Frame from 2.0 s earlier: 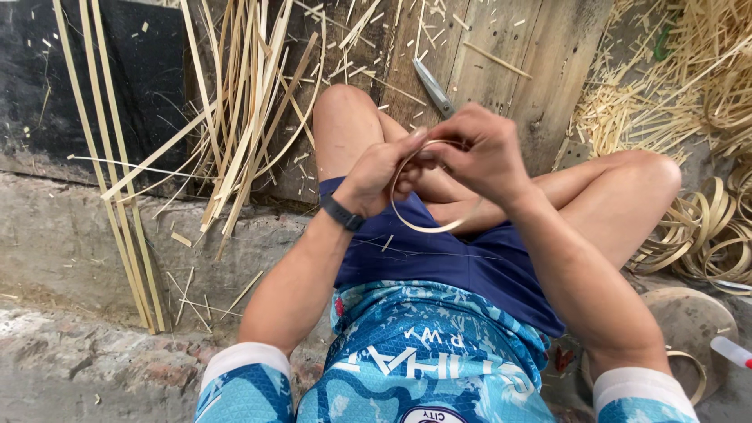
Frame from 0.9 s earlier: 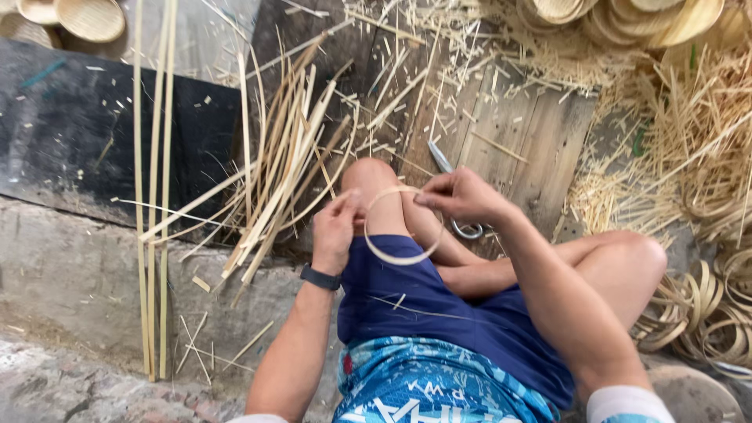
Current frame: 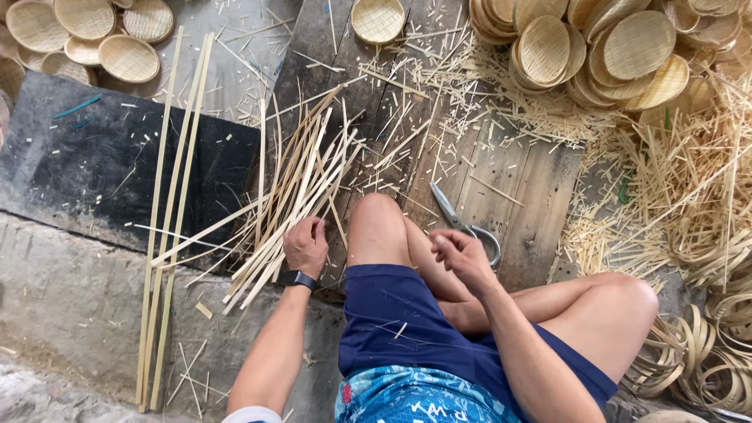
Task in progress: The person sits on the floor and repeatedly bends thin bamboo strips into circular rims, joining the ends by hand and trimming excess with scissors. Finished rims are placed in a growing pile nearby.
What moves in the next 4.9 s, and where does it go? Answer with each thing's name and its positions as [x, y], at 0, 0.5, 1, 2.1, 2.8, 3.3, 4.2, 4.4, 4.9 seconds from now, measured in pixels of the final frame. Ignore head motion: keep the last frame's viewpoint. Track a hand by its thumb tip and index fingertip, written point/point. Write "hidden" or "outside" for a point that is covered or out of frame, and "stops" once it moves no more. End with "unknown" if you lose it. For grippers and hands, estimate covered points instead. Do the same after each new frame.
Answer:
flat bamboo rim strip: hidden [421, 255] [351, 276] [362, 288] [354, 284] [360, 282] [347, 220] [341, 212] [383, 183]
short thin bamboo sliver: [493, 189] [493, 189] [493, 189] [493, 189] [493, 189] [493, 189] [493, 189] [482, 193] [416, 198]
left hand: [323, 224]/[320, 224] [329, 299]/[332, 291] [238, 269]/[257, 257] [302, 264]/[313, 271] [363, 272]/[361, 284] [361, 276]/[363, 278] [299, 219]/[309, 223] [295, 214]/[305, 217] [367, 203]/[382, 210]
right hand: [438, 239]/[430, 237] [480, 212]/[494, 191] [473, 209]/[439, 220] [396, 224]/[399, 219] [381, 288]/[360, 285] [374, 284]/[371, 268] [483, 199]/[490, 192] [481, 209]/[490, 193] [443, 211]/[444, 205]

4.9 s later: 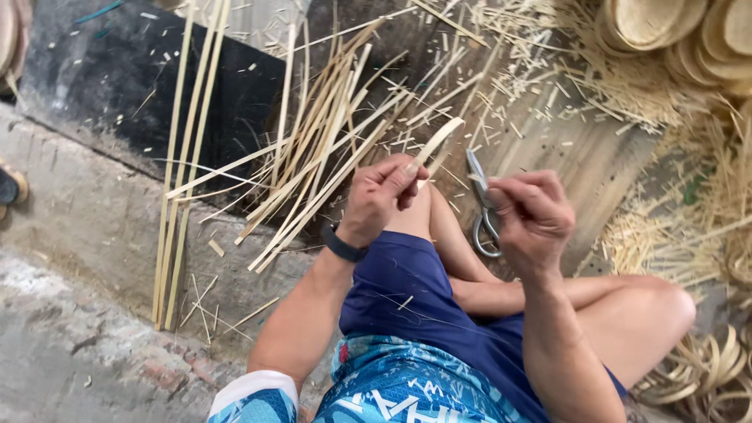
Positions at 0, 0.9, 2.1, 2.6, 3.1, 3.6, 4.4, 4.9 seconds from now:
flat bamboo rim strip: [432, 147] [472, 205] [525, 276] [449, 193] [489, 172] [492, 182] [522, 195] [533, 233]
short thin bamboo sliver: [485, 181] [468, 241] [504, 293] [490, 254] [476, 217] [512, 267] [531, 284] [516, 264]
left hand: [409, 167]/[425, 177] [447, 226]/[458, 226] [485, 287]/[486, 303] [452, 232]/[456, 229] [455, 199]/[466, 201] [473, 215]/[481, 222] [489, 236]/[500, 231] [493, 255]/[501, 260]
right hand: [495, 192]/[497, 185] [478, 241]/[477, 241] [480, 235]/[474, 243] [466, 237]/[463, 225] [467, 209]/[495, 170] [492, 224]/[490, 215] [518, 240]/[516, 239] [501, 211]/[505, 215]

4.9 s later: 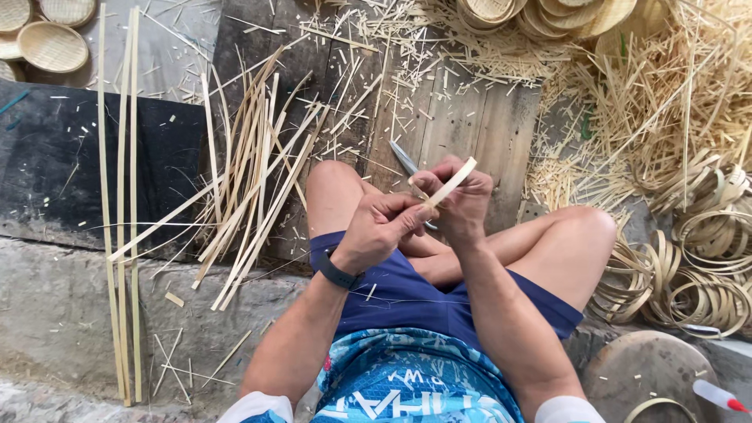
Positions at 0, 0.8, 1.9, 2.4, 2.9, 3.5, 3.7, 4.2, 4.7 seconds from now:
flat bamboo rim strip: [450, 184] [446, 190] [413, 179] [400, 196] [393, 223] [392, 220] [399, 217] [404, 227] [368, 192]
short thin bamboo sliver: [419, 193] [435, 218] hidden hidden hidden hidden hidden hidden hidden
left hand: [424, 215]/[434, 218] [414, 204]/[421, 211] [378, 173]/[383, 155] [391, 163]/[393, 159] [388, 189]/[387, 180] [384, 169]/[382, 175] [385, 168]/[388, 171] [404, 191]/[407, 182] [390, 175]/[397, 179]
right hand: [418, 176]/[425, 179] [460, 228]/[454, 226] [395, 192]/[387, 187] [407, 162]/[397, 162] [401, 158]/[402, 166] [404, 188]/[403, 179] [400, 190]/[405, 178] [403, 160]/[409, 169] [412, 188]/[404, 183]

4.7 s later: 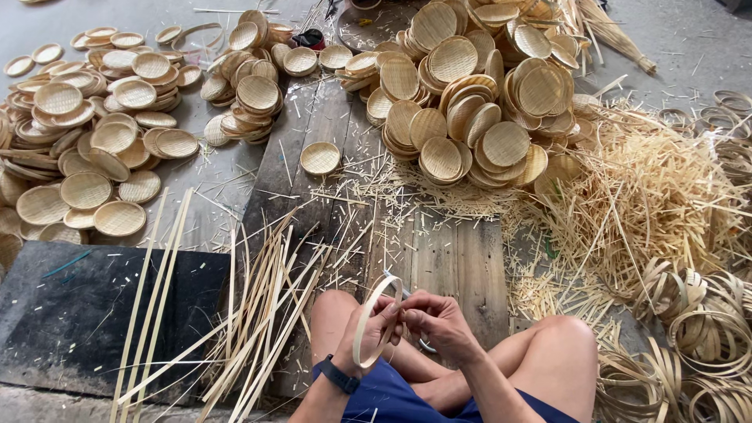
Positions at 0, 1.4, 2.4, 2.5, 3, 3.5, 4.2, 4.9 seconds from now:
flat bamboo rim strip: [377, 321] [388, 347] [372, 343] [373, 343] [378, 342] [403, 342] [370, 331] [358, 323]
left hand: [394, 306]/[400, 310] [391, 307]/[396, 321] [386, 301]/[394, 312] [387, 303]/[397, 310] [378, 302]/[397, 310] [389, 304]/[387, 313] [350, 347]/[350, 336] [354, 338]/[357, 329]
right hand: [411, 312]/[405, 310] [406, 320]/[408, 322] [405, 314]/[403, 312] [403, 316]/[403, 314] [407, 317]/[409, 315] [399, 299]/[408, 292] [364, 342]/[365, 354] [443, 350]/[454, 339]

